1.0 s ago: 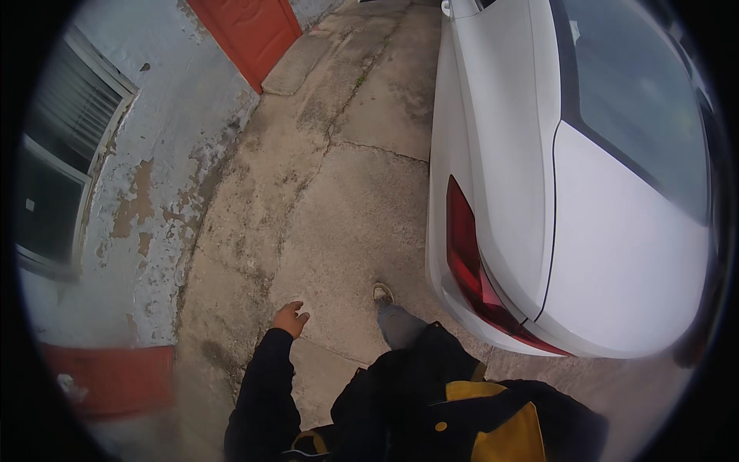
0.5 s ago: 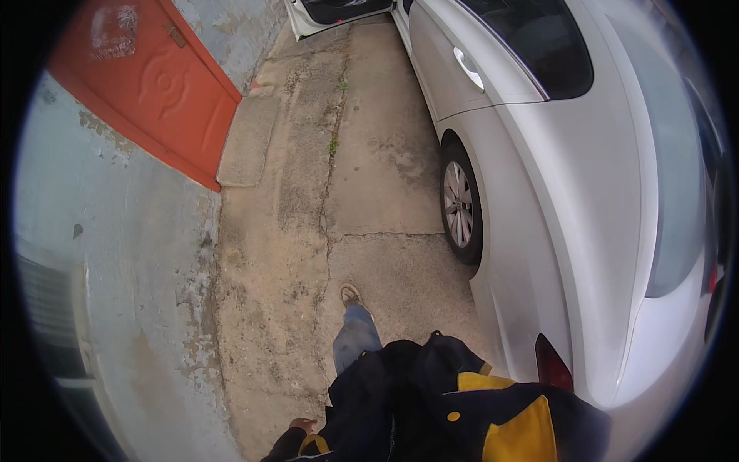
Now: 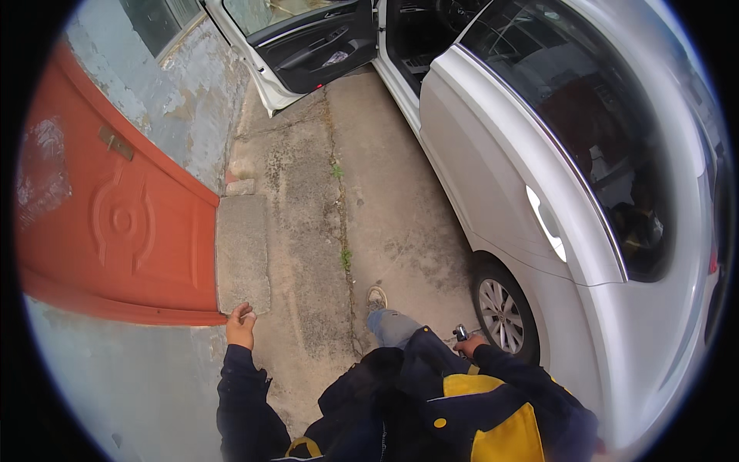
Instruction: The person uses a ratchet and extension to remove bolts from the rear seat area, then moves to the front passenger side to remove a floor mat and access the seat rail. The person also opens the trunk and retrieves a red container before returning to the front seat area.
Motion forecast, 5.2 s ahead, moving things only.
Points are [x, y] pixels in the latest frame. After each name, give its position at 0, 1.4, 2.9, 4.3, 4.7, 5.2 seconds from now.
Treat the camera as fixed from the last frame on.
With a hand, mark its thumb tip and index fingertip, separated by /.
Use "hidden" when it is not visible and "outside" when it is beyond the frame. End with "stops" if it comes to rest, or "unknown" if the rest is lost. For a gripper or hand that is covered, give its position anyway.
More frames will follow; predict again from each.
ratchet wrench with dark handle: [464, 342] [401, 54] [426, 68] stops
metal socket extension bar: hidden [398, 57] [435, 67] [429, 74] stops
flat metal pry tool: hidden hidden [417, 87] [434, 94] stops
left hand: [251, 315]/[246, 305] [384, 56]/[389, 61] [430, 72]/[430, 72] [434, 87]/[433, 88] stops
right hand: [456, 342]/[463, 343] [397, 54]/[399, 58] [432, 87]/[433, 91] [410, 109]/[416, 105] [412, 117]/[418, 116] [412, 116]/[418, 115]

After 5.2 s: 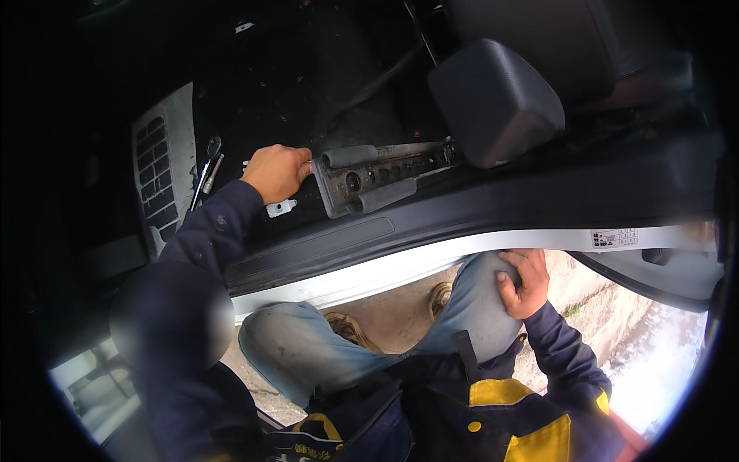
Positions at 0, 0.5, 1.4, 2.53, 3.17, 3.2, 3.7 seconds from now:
flat metal pry tool: [293, 166] [294, 167] [279, 161] [285, 159] [270, 135] stops
left hand: [311, 167]/[305, 166] [314, 166]/[306, 164] [296, 170]/[291, 157] [310, 156]/[299, 154] [330, 158]/[347, 148] [332, 157]/[348, 148] [346, 177]/[356, 159]

